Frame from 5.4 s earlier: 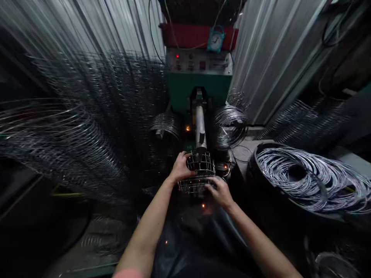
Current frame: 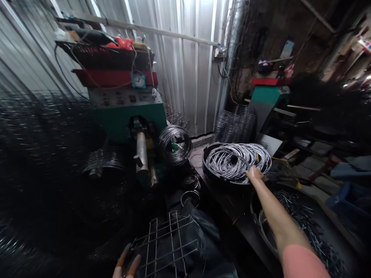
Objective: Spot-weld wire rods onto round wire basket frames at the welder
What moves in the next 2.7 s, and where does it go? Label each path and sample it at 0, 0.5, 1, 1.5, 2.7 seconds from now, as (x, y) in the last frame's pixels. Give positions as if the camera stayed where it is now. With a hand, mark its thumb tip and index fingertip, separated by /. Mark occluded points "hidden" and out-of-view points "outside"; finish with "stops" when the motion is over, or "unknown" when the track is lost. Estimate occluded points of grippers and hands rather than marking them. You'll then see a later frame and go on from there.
bunch of wire rings: (253, 161) (254, 160) (254, 160) (255, 158) (171, 254)
right hand: (245, 170)/(252, 169) (242, 152)/(242, 151) (249, 148)/(248, 147) (248, 147)/(247, 147) (196, 222)/(194, 216)

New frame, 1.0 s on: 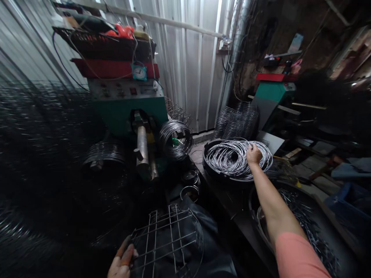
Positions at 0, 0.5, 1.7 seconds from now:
bunch of wire rings: (255, 158) (256, 156) (170, 246)
left hand: (134, 245)/(132, 244) (135, 250)/(129, 244) (131, 257)/(133, 247)
right hand: (251, 146)/(250, 144) (249, 145)/(249, 144) (195, 216)/(193, 211)

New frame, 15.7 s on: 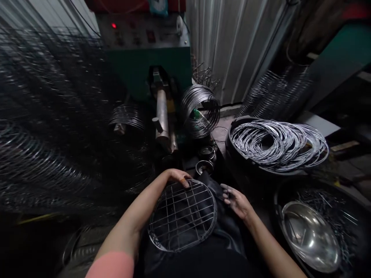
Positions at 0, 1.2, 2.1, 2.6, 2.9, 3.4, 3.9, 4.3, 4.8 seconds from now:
round wire grid jig: (183, 216) (171, 174) (173, 173) (175, 173) (177, 170) (174, 164) (176, 162) (175, 159) (171, 156)
bunch of wire rings: (183, 218) (172, 177) (174, 176) (176, 176) (178, 173) (175, 167) (177, 167) (176, 163) (173, 159)
left hand: (188, 188)/(195, 185) (165, 189)/(161, 165) (169, 186)/(164, 164) (169, 181)/(164, 159) (171, 177)/(165, 154) (171, 169)/(164, 148) (170, 166)/(163, 145) (169, 158)/(161, 140) (158, 171)/(144, 156)
right hand: (226, 189)/(222, 185) (191, 182)/(185, 181) (179, 177)/(174, 175) (178, 179)/(174, 176) (177, 173)/(174, 173) (188, 163)/(189, 156) (208, 185)/(206, 182) (217, 201)/(213, 205) (195, 179)/(188, 178)

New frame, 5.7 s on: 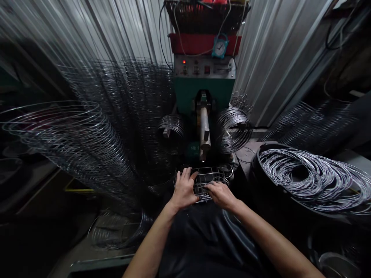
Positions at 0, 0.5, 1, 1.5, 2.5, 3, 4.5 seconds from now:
round wire grid jig: (202, 184) (203, 180) (202, 177) (200, 169) (196, 166) (200, 166) (200, 166)
bunch of wire rings: (202, 187) (203, 183) (202, 180) (200, 174) stops
left hand: (197, 195)/(197, 173) (196, 189)/(195, 168) (197, 181)/(196, 160) (197, 173)/(195, 155) (194, 167)/(184, 153) unknown
right hand: (208, 191)/(203, 187) (206, 188)/(203, 187) (205, 177)/(203, 177) (204, 169)/(203, 171) (340, 254)/(337, 247) outside (246, 209)/(244, 208)

